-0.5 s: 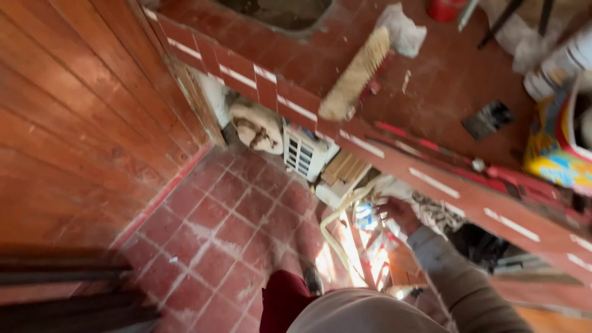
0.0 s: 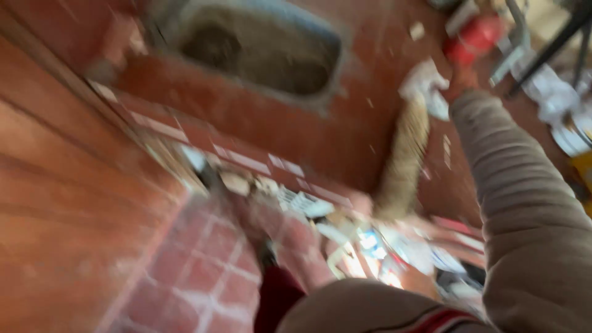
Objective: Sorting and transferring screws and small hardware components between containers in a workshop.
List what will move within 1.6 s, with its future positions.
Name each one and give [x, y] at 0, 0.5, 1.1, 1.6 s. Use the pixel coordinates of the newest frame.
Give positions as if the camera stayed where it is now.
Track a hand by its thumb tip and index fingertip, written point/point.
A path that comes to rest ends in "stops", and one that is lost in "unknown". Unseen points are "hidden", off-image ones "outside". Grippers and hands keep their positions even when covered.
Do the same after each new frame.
small white plastic bag: [426, 88] [416, 64] [439, 133] [420, 173]
right hand: [437, 74]/[455, 51] [431, 63]/[428, 58] [468, 129]/[456, 115] [449, 183]/[447, 172]

